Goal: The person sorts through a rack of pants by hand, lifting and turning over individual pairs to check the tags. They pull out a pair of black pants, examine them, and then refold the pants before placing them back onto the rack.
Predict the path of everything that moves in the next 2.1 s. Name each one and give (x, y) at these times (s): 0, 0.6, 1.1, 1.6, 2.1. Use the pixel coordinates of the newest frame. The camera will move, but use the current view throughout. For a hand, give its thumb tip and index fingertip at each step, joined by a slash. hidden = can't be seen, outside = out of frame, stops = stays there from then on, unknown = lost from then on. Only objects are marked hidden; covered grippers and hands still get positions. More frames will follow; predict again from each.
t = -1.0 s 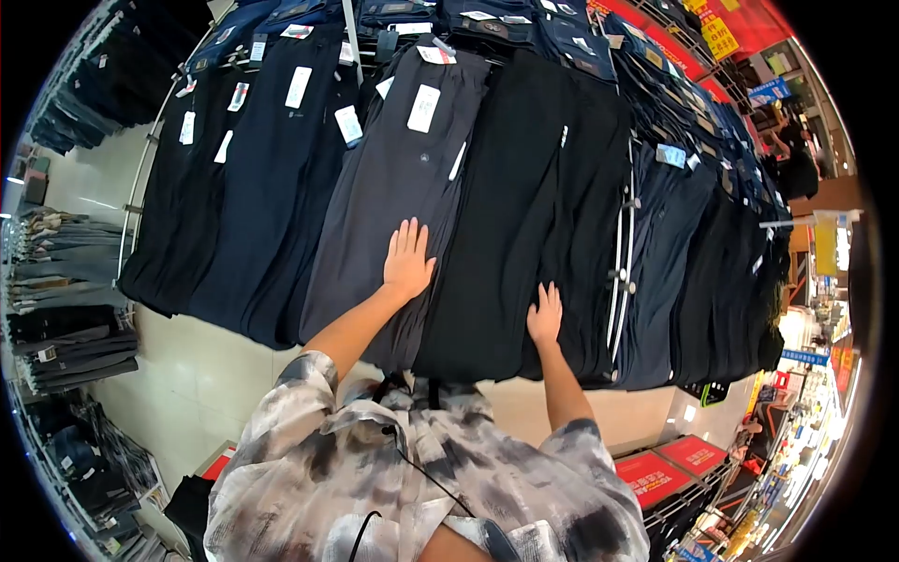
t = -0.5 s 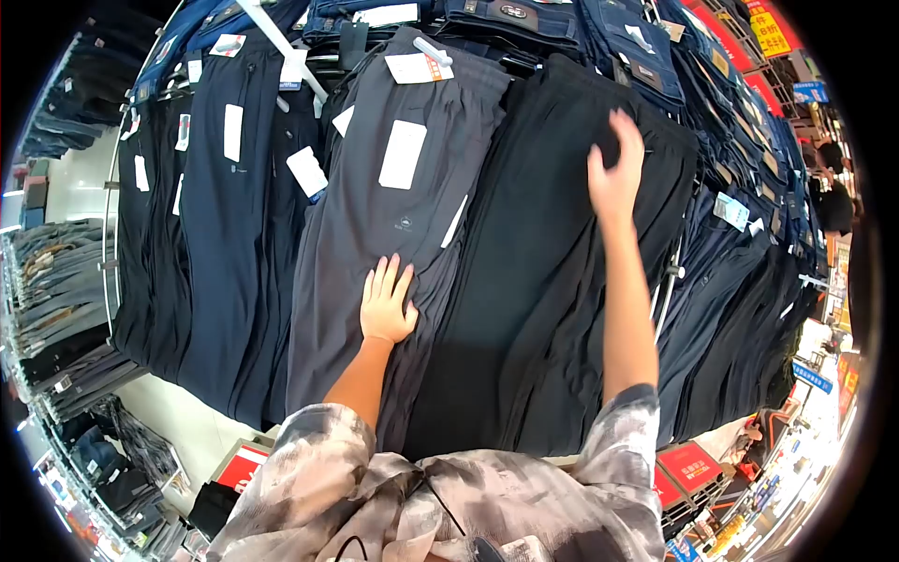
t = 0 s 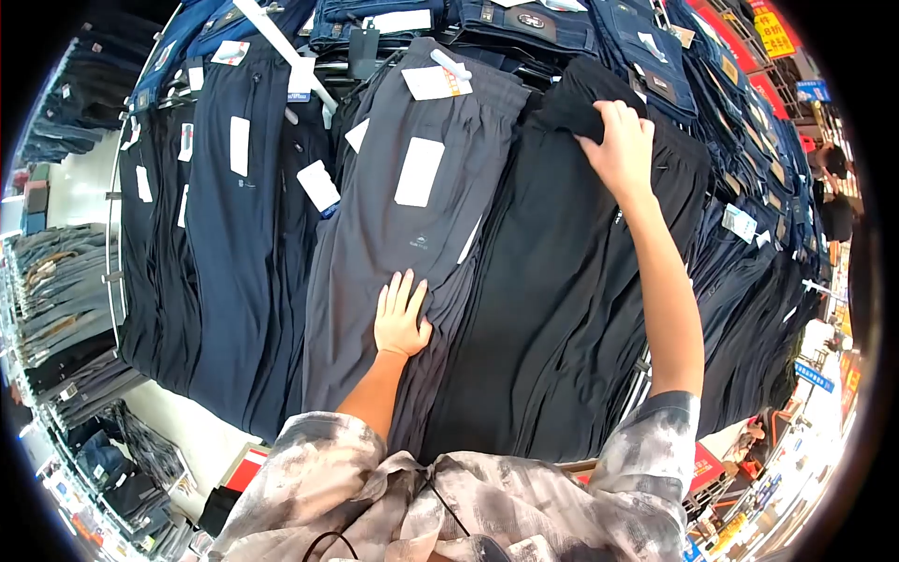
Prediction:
black pants: (541, 267) (542, 266) (545, 269) (532, 330) (508, 347)
left hand: (423, 318)/(424, 281) (423, 319)/(422, 283) (421, 318)/(422, 283) (419, 315)/(420, 285) (407, 435)/(398, 413)
right hand: (583, 135)/(594, 105) (590, 89)/(601, 67) (597, 89)/(604, 64) (589, 343)/(590, 327) (451, 485)/(447, 478)

